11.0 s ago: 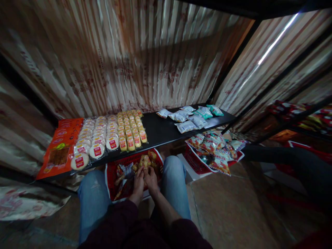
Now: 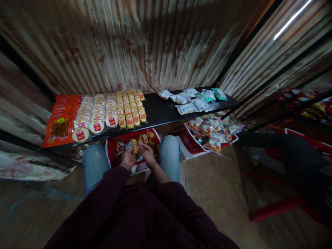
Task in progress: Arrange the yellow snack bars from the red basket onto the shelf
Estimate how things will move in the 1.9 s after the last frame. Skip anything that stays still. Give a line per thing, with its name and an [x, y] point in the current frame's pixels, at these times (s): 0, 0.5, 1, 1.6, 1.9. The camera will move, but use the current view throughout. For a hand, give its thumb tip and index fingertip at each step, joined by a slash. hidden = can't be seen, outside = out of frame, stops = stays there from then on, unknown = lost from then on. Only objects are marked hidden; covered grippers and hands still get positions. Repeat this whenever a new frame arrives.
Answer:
yellow snack bar with red label: [135, 146] [140, 144] [146, 138] [154, 131] [157, 124]
left hand: [135, 148]/[138, 145] [140, 147]/[141, 144] [144, 144]/[144, 141] [148, 136]/[151, 133] [152, 129]/[155, 126]
right hand: [140, 146]/[139, 144] [140, 146]/[139, 144] [150, 142]/[148, 139] [155, 135]/[155, 131] [159, 129]/[158, 125]

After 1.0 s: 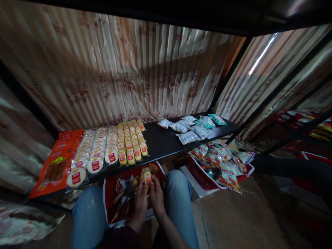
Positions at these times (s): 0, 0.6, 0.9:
yellow snack bar with red label: [147, 177] [155, 168] [158, 160]
left hand: [145, 186]/[145, 180] [149, 176]/[152, 171] [153, 167]/[156, 162]
right hand: [152, 183]/[150, 178] [157, 173]/[156, 168] [160, 166]/[159, 160]

